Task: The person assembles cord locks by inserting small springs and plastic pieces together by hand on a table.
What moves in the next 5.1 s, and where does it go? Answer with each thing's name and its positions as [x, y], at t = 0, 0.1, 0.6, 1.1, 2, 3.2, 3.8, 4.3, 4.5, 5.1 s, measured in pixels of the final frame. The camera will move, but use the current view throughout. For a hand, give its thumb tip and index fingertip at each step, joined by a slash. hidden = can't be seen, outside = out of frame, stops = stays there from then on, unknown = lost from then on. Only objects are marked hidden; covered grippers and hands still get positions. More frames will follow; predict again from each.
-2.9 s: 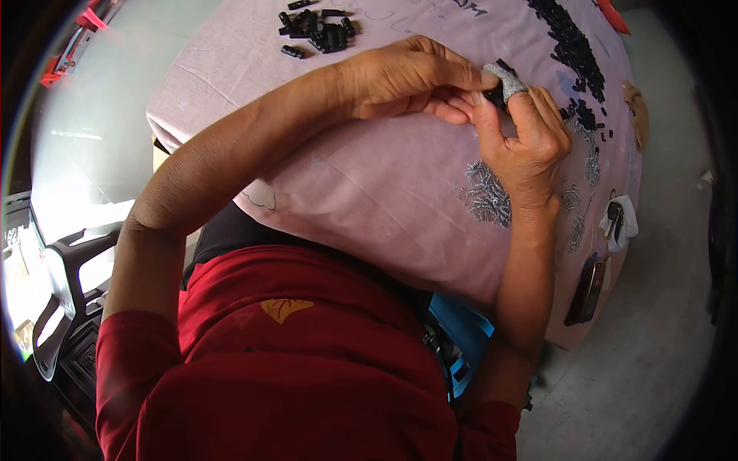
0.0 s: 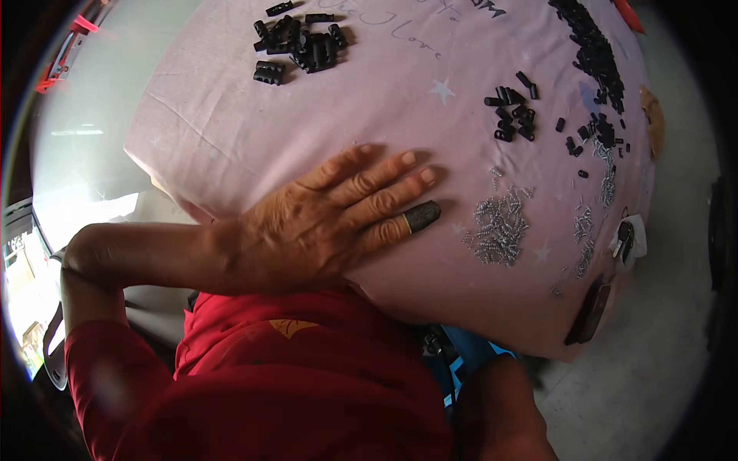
left hand: [363, 245]/[411, 210] [356, 259]/[408, 222] [268, 263]/[281, 238] [273, 196]/[289, 182] [254, 207]/[265, 188] [248, 228]/[255, 204] [246, 232]/[252, 186] [198, 290]/[213, 276] [382, 222]/[384, 190] [486, 177]/[505, 158]

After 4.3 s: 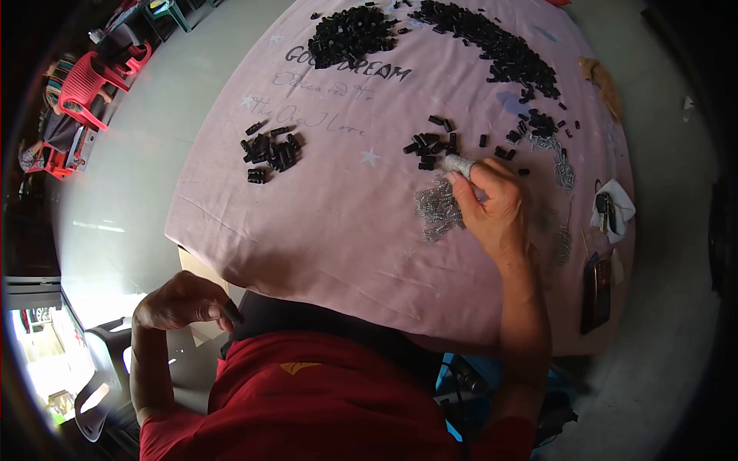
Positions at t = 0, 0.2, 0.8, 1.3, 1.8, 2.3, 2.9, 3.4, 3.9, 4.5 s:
left hand: [225, 312]/[237, 312] [315, 245]/[321, 230] [411, 207]/[419, 187] [410, 236]/[417, 217] [404, 192]/[415, 176] [405, 213]/[410, 201] [414, 170]/[425, 150] [382, 168]/[395, 140] [449, 161]/[461, 128] [471, 134]/[481, 124]
right hand: [457, 178]/[459, 170] [460, 178]/[462, 169] [456, 183]/[456, 172] [448, 182]/[448, 174] [469, 180]/[467, 169] [444, 180]/[441, 168] [466, 175]/[459, 163] [470, 169]/[470, 162] [479, 173]/[476, 160] [459, 192]/[461, 193]

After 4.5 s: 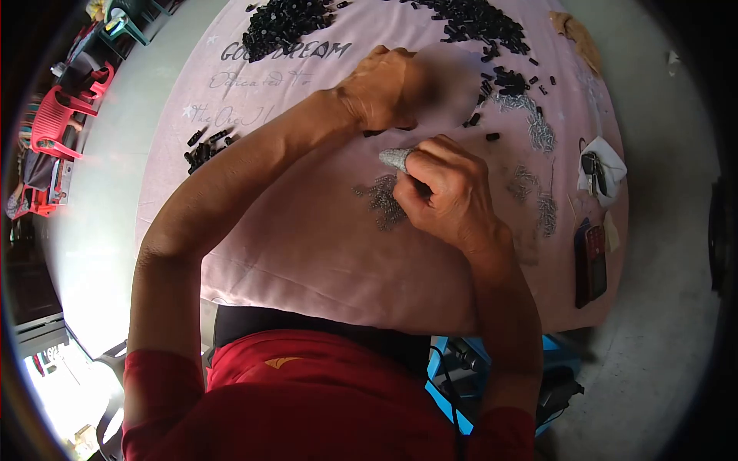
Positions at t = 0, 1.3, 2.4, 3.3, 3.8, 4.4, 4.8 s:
black cord lock body: hidden hidden [380, 125] [368, 122] [312, 70] [344, 86] [342, 83]
black cord lock plunger: hidden hidden hidden hidden hidden [373, 84] [356, 85]
small metal spring: hidden hidden [401, 139] [371, 123] hidden hidden hidden
left hand: [423, 102]/[435, 89] [413, 99]/[414, 86] [366, 114]/[377, 120] [354, 118]/[366, 124] [299, 74]/[316, 79] [323, 86]/[338, 90] [319, 85]/[337, 85]
right hand: [410, 171]/[412, 171] [426, 152]/[422, 144] [411, 145]/[415, 120] [373, 115]/[382, 109] [417, 94]/[422, 88] [377, 76]/[370, 70] [364, 84]/[359, 64]

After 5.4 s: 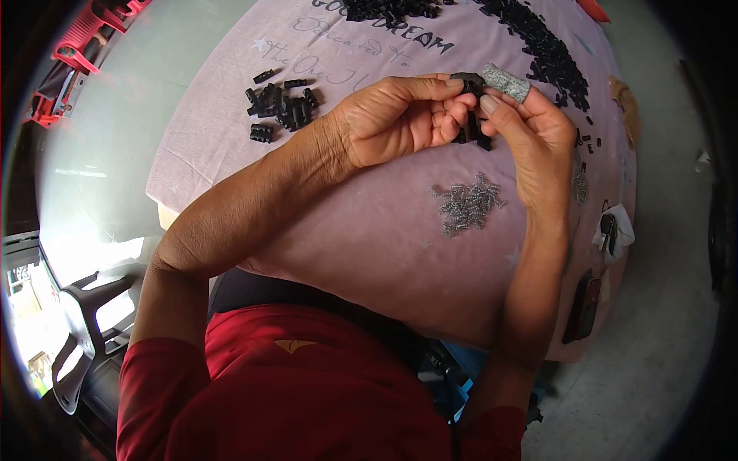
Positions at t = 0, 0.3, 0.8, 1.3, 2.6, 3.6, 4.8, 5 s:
black cord lock body: [472, 88] [475, 90] [483, 102] [483, 104] [485, 105] [480, 106] [475, 118] [473, 116]
black cord lock plunger: [480, 95] [500, 93] [502, 101] [497, 103] [496, 101] hidden hidden hidden
left hand: [451, 82]/[464, 89] [457, 87]/[470, 91] [465, 94]/[478, 100] [466, 95]/[477, 102] [467, 97]/[477, 108] [466, 93]/[482, 106] [463, 102]/[472, 116] [462, 102]/[471, 117]
right hand: [490, 99]/[487, 85] [508, 102]/[510, 74] [512, 109]/[515, 77] [507, 111]/[509, 80] [506, 107]/[503, 84] [474, 117]/[488, 100] [474, 117]/[482, 103] [472, 119]/[479, 105]

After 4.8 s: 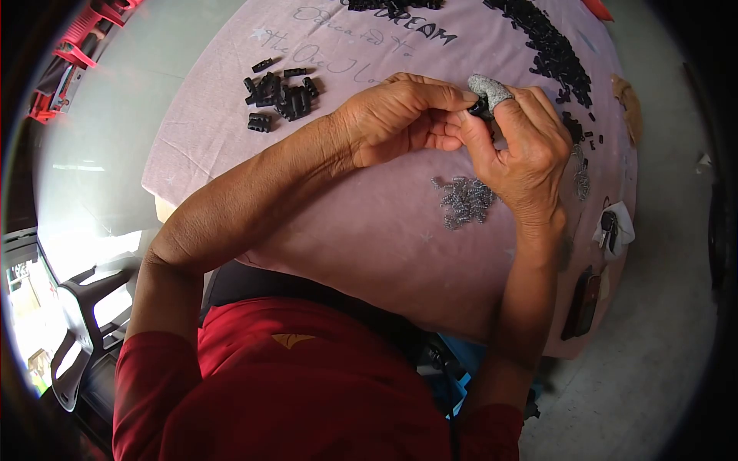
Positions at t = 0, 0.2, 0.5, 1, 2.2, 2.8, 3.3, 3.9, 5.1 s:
black cord lock body: [479, 108] [477, 107] [506, 81] [324, 84] stops
small metal spring: hidden hidden hidden hidden [479, 178] [507, 154] [498, 147] [499, 145] [502, 131]
left hand: [467, 92]/[476, 107] [466, 92]/[475, 107] [468, 101]/[478, 123] [469, 175]/[480, 164] [442, 59]/[448, 68] [455, 126]/[453, 115] [485, 154]/[481, 141] [457, 103]/[460, 90] [470, 93]/[477, 107]
right hand: [478, 108]/[486, 93] [475, 109]/[483, 96] [488, 89]/[496, 72] [349, 67]/[376, 67] [497, 174]/[503, 172] [514, 157]/[509, 149] [506, 146]/[498, 131] [508, 145]/[506, 138] [509, 139]/[514, 121]

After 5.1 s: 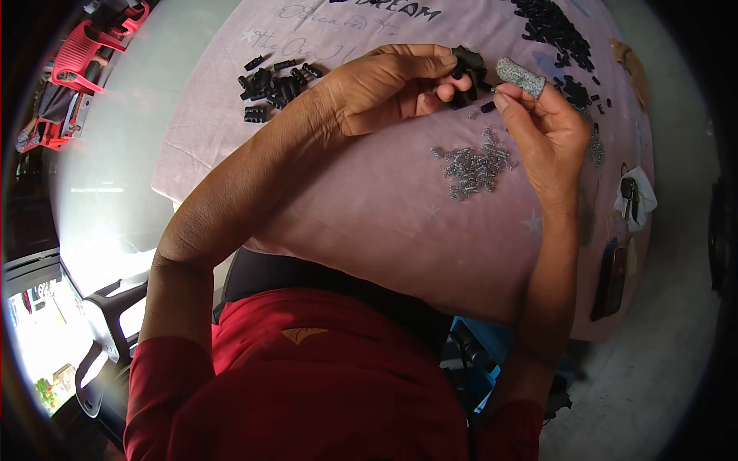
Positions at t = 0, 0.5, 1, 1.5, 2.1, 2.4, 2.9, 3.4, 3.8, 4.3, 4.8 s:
black cord lock body: [460, 69] [470, 75] [476, 88] [479, 95] [447, 55] [443, 47] [441, 47] [449, 74] [462, 114] [451, 81] [449, 49]
small heap of black cord lock bodies: [466, 79] [466, 79] [466, 79] [466, 79] [466, 79] [466, 79] [466, 79] [466, 79] [443, 51] [420, 19] [420, 19]
handful of black plungers: hidden hidden hidden hidden hidden [542, 21] [503, 35] [500, 62] [495, 68] [488, 75] [488, 85]
left hand: [451, 55]/[462, 70] [456, 63]/[464, 80] [460, 78]/[471, 86] [463, 89]/[469, 93] [434, 52]/[434, 58] [427, 45]/[433, 49] [423, 42]/[435, 50] [442, 75]/[446, 83] [454, 118]/[457, 127] [445, 81]/[451, 88] [439, 49]/[448, 56]
right hand: [501, 97]/[504, 78] [494, 95]/[503, 73] [493, 95]/[494, 82] [497, 94]/[499, 74] [560, 49]/[570, 46] [535, 14]/[552, 13] [504, 43]/[506, 28] [495, 103]/[516, 87] [446, 66]/[462, 58] [487, 56]/[497, 55] [510, 98]/[512, 85]

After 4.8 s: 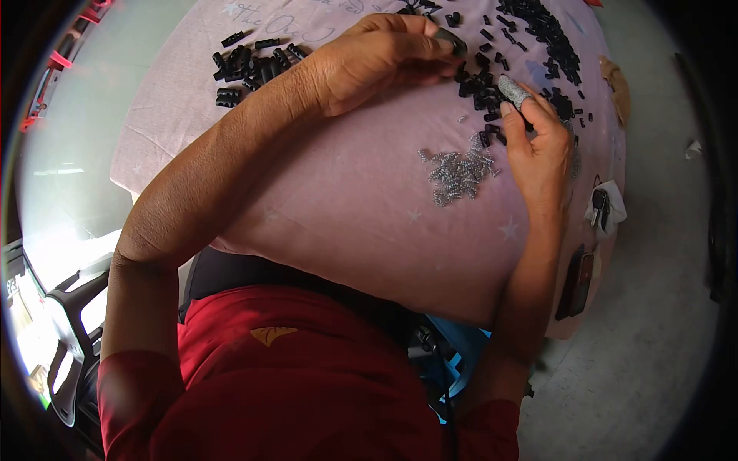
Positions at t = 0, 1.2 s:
black cord lock body: [458, 51] [449, 66]
right hand: [506, 108]/[509, 95] [485, 96]/[491, 94]

